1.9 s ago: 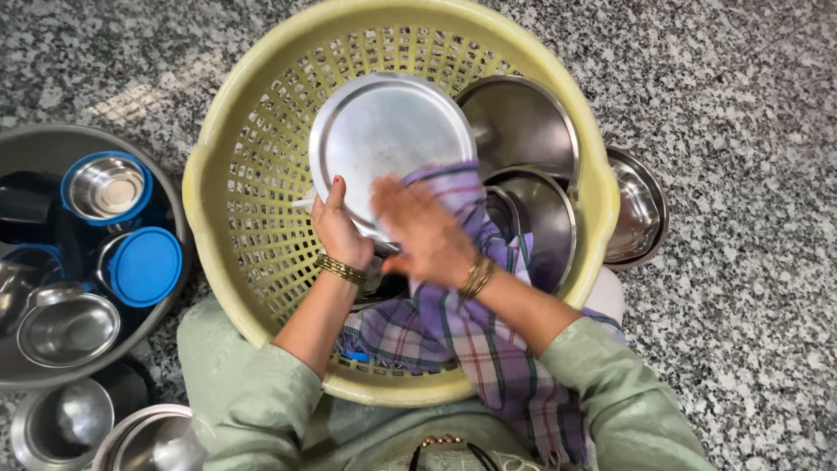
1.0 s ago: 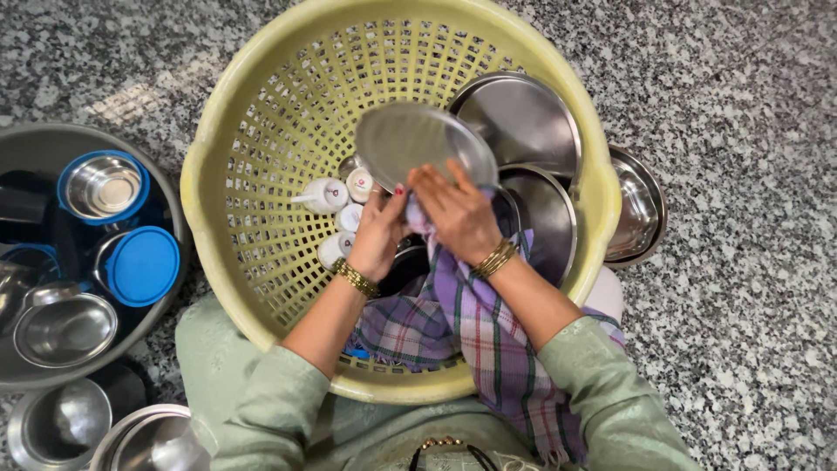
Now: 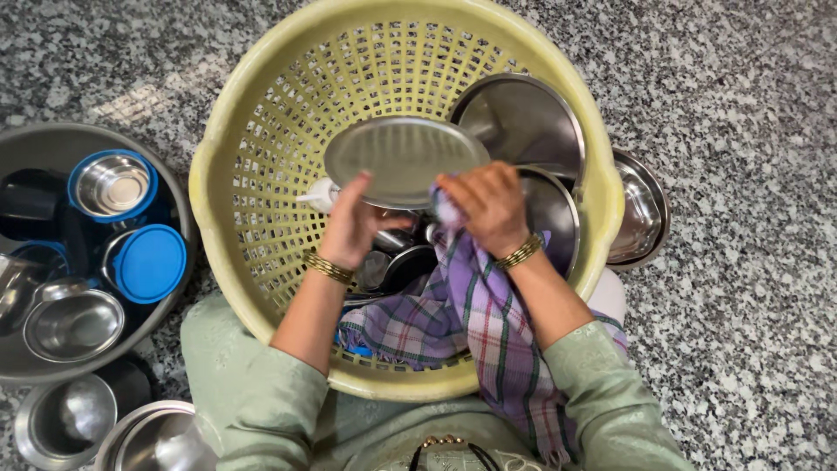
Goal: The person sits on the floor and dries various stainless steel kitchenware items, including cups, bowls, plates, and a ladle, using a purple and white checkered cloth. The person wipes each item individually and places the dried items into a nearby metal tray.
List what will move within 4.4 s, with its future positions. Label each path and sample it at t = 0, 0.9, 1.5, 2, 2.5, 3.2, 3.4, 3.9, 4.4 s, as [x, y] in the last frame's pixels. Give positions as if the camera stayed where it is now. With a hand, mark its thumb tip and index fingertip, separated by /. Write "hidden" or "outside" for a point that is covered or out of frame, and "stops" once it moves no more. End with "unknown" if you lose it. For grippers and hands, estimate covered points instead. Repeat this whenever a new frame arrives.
round stainless steel plate: [407, 161] [402, 163] [405, 147] [407, 156] [408, 149] [393, 154] [396, 175] [425, 216] [423, 195]
purple and white checkered cloth: [481, 309] [489, 304] [484, 313] [485, 314] [493, 304] [491, 296] [495, 290] [480, 308] [484, 307]
left hand: [366, 179]/[381, 171] [354, 187]/[362, 185] [382, 195]/[389, 185] [398, 204]/[401, 188] [376, 209]/[379, 195] [363, 205]/[363, 187] [361, 211]/[365, 190] [401, 234]/[404, 201] [390, 201]/[398, 196]
right hand: [450, 196]/[442, 179] [481, 179]/[466, 155] [444, 202]/[424, 180] [440, 203]/[425, 186] [477, 169]/[465, 149] [504, 158]/[503, 128] [544, 141]/[541, 145] [399, 251]/[386, 200] [419, 197]/[434, 147]

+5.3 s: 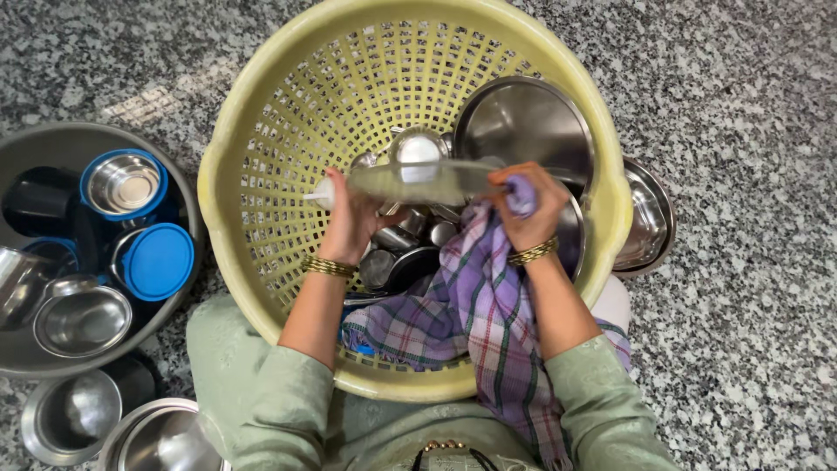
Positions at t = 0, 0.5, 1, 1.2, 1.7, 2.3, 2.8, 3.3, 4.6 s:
round stainless steel plate: [421, 182] [452, 147] [405, 145] [426, 161] [451, 159] [468, 158] [475, 202] [450, 233] [422, 165]
left hand: [338, 172]/[385, 170] [402, 201]/[406, 190] [377, 190]/[383, 180] [403, 205]/[406, 190] [416, 245]/[424, 210] [433, 247]/[438, 229] [438, 263]/[451, 235] [437, 276]/[438, 256] [349, 184]/[377, 168]
right hand: [495, 185]/[503, 179] [534, 147]/[529, 169] [505, 158]/[521, 167] [562, 150]/[530, 164] [411, 250]/[409, 211] [421, 244]/[423, 202] [541, 151]/[532, 144] [473, 187]/[483, 175] [474, 157]/[499, 129]

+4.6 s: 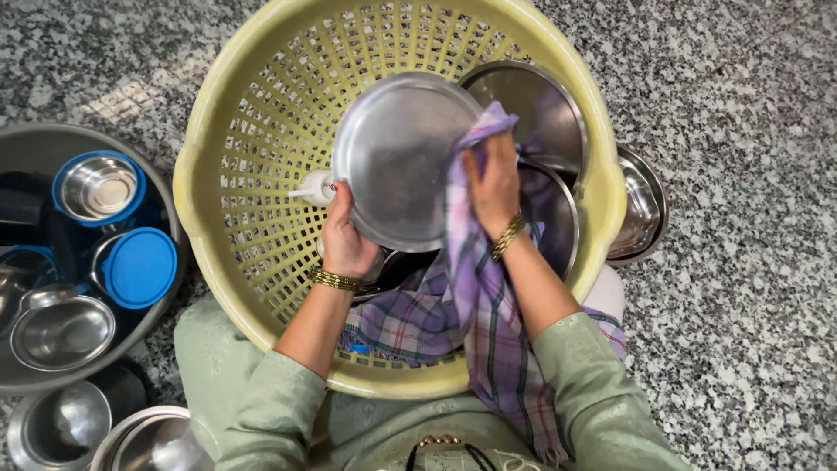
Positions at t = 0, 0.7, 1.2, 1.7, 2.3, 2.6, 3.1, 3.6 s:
round stainless steel plate: [409, 161] [387, 192] [422, 207] [453, 223] [444, 172] [452, 168] [426, 163] [397, 138]
purple and white checkered cloth: [479, 290] [478, 305] [483, 297] [521, 288] [473, 298] [468, 301] [478, 293] [463, 299]
left hand: [335, 182]/[364, 165] [314, 167]/[335, 167] [363, 205]/[385, 201] [399, 236]/[409, 235] [416, 236]/[423, 216] [414, 245]/[424, 230] [409, 225]/[417, 210] [347, 181]/[366, 193]
right hand: [462, 151]/[487, 122] [464, 199]/[452, 192] [529, 179]/[520, 177] [605, 156]/[594, 136] [467, 180]/[470, 172] [402, 221]/[396, 175] [438, 170]/[459, 124] [391, 239]/[388, 176]

